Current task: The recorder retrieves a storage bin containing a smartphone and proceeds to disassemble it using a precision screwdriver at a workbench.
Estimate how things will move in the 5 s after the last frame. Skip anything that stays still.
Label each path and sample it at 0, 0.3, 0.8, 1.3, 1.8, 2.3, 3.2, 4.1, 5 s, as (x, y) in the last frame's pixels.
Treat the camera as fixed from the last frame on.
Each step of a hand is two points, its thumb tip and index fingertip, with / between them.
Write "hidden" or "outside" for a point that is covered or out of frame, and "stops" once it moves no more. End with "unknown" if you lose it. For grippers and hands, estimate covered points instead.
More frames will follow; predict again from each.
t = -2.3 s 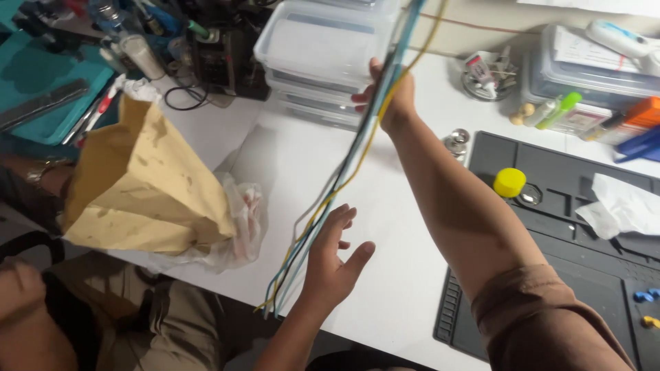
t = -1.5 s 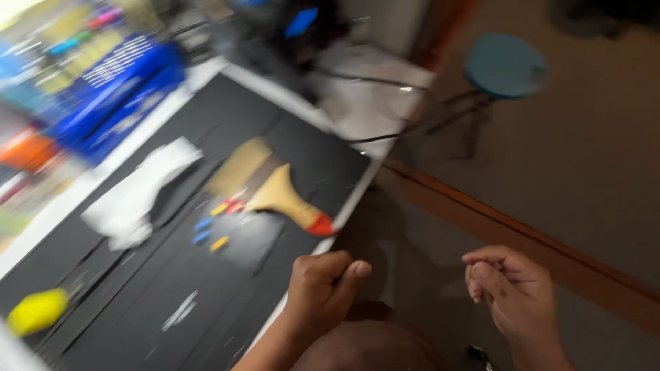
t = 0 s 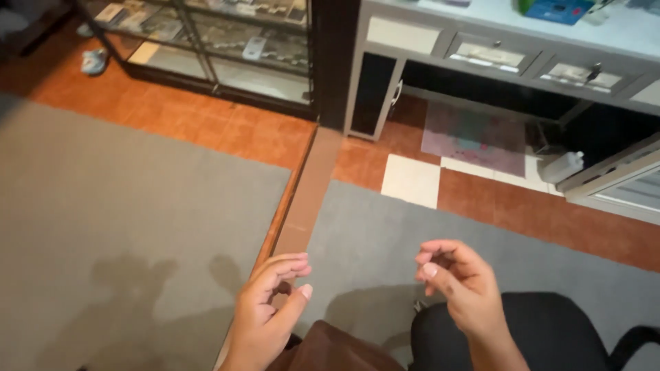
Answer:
blue phone wrapped in a paper form: hidden hidden (533, 22) (533, 22) (533, 22) outside (530, 2) (558, 67) (503, 259)
clear plastic box holding a black phone: hidden hidden (525, 37) (525, 37) (525, 37) (520, 32) (519, 35) (514, 118) (538, 205)
translucent plastic lid: hidden hidden (529, 28) (529, 28) (529, 28) (524, 26) (523, 28) (521, 114) (548, 202)
labelled clear box with a disassembled phone: hidden outside outside outside outside outside outside (514, 84) (431, 227)
clear lidded box with printed paper inside: hidden outside outside outside outside outside outside (503, 90) (425, 225)
left hand: (305, 288)/(304, 265) (320, 228)/(321, 210) (361, 181)/(365, 167) (399, 161)/(400, 150) (450, 120)/(451, 116) (486, 91)/(483, 81) (488, 98)/(479, 88) (456, 172)/(459, 165) (465, 238)/(465, 270)
right hand: (432, 266)/(427, 247) (424, 245)/(424, 225) (466, 241)/(471, 224) (495, 192)/(496, 178) (548, 130)/(560, 133) (501, 85)/(546, 87) (507, 80)/(522, 95) (549, 143)/(544, 147) (463, 289)/(485, 310)

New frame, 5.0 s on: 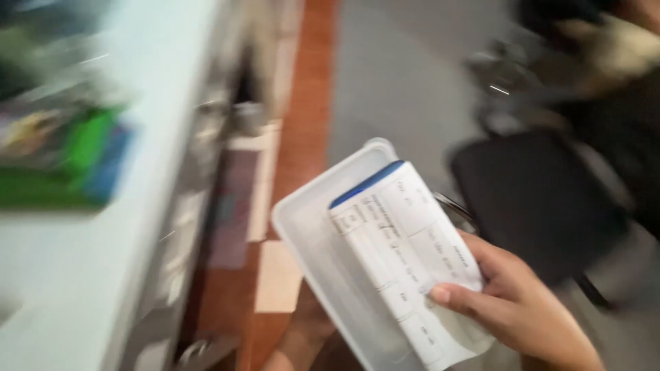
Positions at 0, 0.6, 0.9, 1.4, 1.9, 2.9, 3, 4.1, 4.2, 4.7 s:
blue phone wrapped in a paper form: (407, 263) outside outside outside outside outside outside outside stops
clear plastic box holding a black phone: (366, 263) outside outside outside outside outside outside outside outside outside
translucent plastic lid: (369, 258) outside outside outside outside outside outside outside outside outside
labelled clear box with a disassembled phone: (349, 317) outside outside outside outside outside outside outside outside outside
clear lidded box with printed paper inside: (342, 319) outside outside (632, 359) outside outside outside outside outside outside
left hand: (322, 258)/(353, 244) (480, 335)/(506, 355) outside outside outside outside outside outside outside outside
right hand: (434, 288)/(427, 245) outside outside outside outside outside outside outside outside outside

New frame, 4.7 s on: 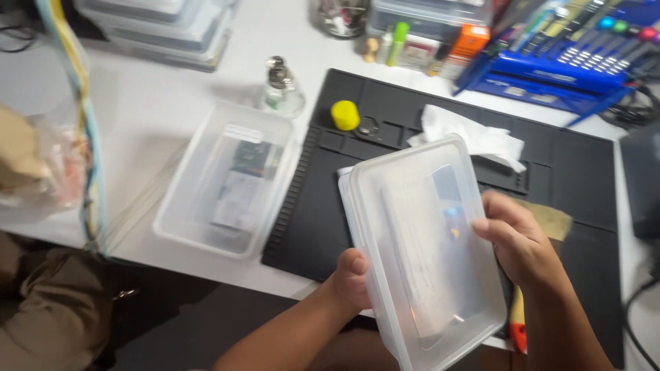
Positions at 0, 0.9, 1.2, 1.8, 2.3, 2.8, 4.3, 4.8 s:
clear plastic box holding a black phone: (423, 258) (582, 305) (616, 319) (549, 281) (513, 241) (488, 229) (419, 186) (409, 202)
translucent plastic lid: (427, 256) (604, 309) (636, 329) (599, 275) (572, 237) (572, 237) (572, 237) (557, 248)
folded white printed receipt: (418, 258) (589, 310) (575, 296) (548, 270) (512, 227) (513, 172) (420, 176) (413, 190)
left hand: (366, 259)/(434, 240) (535, 322)/(578, 273) (569, 340)/(605, 284) (521, 292)/(551, 241) (500, 279)/(507, 211) (456, 264)/(484, 214) (384, 211)/(426, 159) (349, 199)/(407, 173)
right hand: (482, 221)/(462, 211) outside outside unknown

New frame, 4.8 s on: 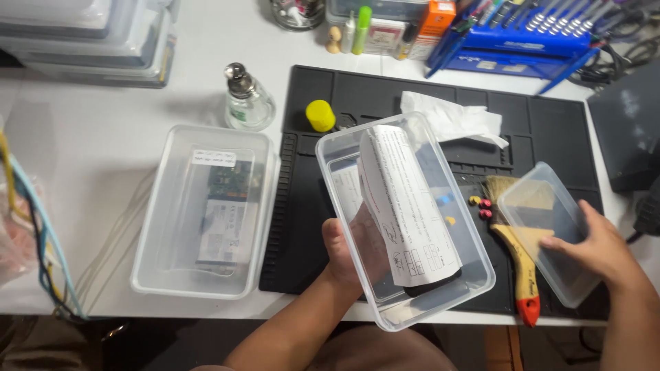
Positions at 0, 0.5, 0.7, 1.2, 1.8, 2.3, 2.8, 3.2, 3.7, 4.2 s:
clear plastic box holding a black phone: (404, 221) (408, 204) (420, 222) (432, 232) (342, 148) outside hidden hidden hidden hidden
translucent plastic lid: (552, 234) (593, 179) (446, 194) (437, 230) (340, 147) outside hidden hidden hidden hidden
labelled clear box with a disassembled phone: (203, 210) (203, 210) (203, 210) (203, 210) (203, 210) (203, 210) (203, 210) (208, 165) (215, 163) (255, 122)
folded white printed receipt: (407, 206) (407, 192) (429, 212) (431, 226) (332, 145) outside hidden hidden hidden hidden
left hand: (337, 224)/(399, 185) (343, 234)/(380, 168) (368, 254)/(389, 180) (389, 271)/(367, 191) (227, 146)/(231, 130) (107, 14)/(121, 33) (218, 150)/(211, 136) (209, 156)/(211, 148) (213, 156)/(208, 160) (216, 131)/(206, 136)
right hand: (544, 241)/(589, 200) (587, 176)/(575, 164) (502, 172)/(485, 165) (470, 202)/(451, 157) (429, 150)/(416, 142) (255, 4)/(258, 1) outside outside (316, 197)/(333, 211) (348, 175)/(349, 155)

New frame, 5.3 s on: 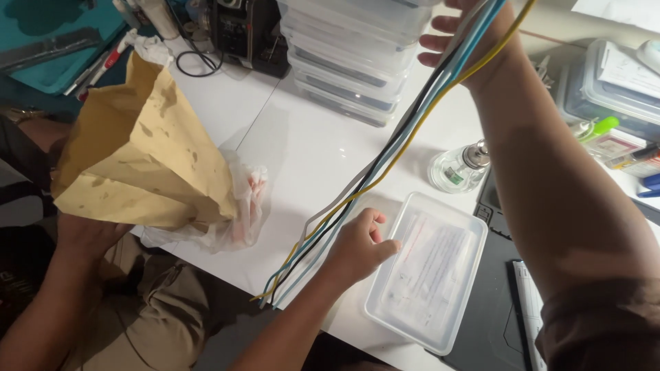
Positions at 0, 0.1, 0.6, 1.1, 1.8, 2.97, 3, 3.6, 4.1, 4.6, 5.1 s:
blue phone wrapped in a paper form: (530, 311) (530, 311) (530, 311) (530, 311) (530, 311) (530, 311) (530, 311) (530, 311) (502, 303) (502, 310) (550, 320)
clear lidded box with printed paper inside: (427, 271) (427, 271) (428, 269) (475, 321) outside outside outside (482, 315) (394, 265) (424, 303) (424, 303)
left hand: (398, 244)/(381, 222) (398, 248)/(382, 227) (402, 247)/(378, 253) (478, 278)/(444, 259) (535, 339)/(532, 242) (543, 360)/(544, 313) outside/(551, 325) (457, 340)/(452, 302) (359, 257)/(361, 243) (394, 267)/(380, 241) outside/(562, 366)
right hand: outside/(448, 1) outside/(447, 6) (463, 290)/(466, 300) (575, 323)/(544, 279) outside outside outside outside/(510, 345) (514, 338)/(567, 318) (535, 339)/(527, 324) outside/(592, 342)

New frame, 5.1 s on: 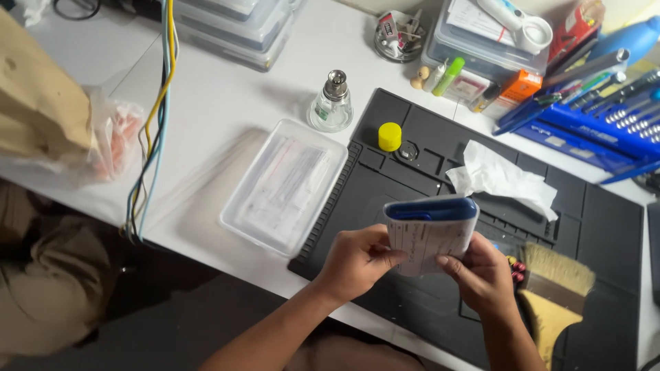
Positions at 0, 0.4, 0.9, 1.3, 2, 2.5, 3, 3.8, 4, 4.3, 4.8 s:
blue phone wrapped in a paper form: (430, 235) (437, 246) (362, 225) (341, 34) outside outside outside hidden hidden hidden hidden
left hand: (402, 253)/(399, 243) (425, 277)/(421, 267) (347, 253)/(346, 238) (305, 247)/(313, 211) (239, 280)/(255, 259) (195, 266)/(209, 252) (200, 261)/(210, 244) outside outside outside outside
right hand: (442, 260)/(442, 234) (452, 263)/(445, 238) (412, 250)/(403, 226) (398, 64)/(396, 52) outside outside outside (209, 307)/(156, 333) outside outside outside

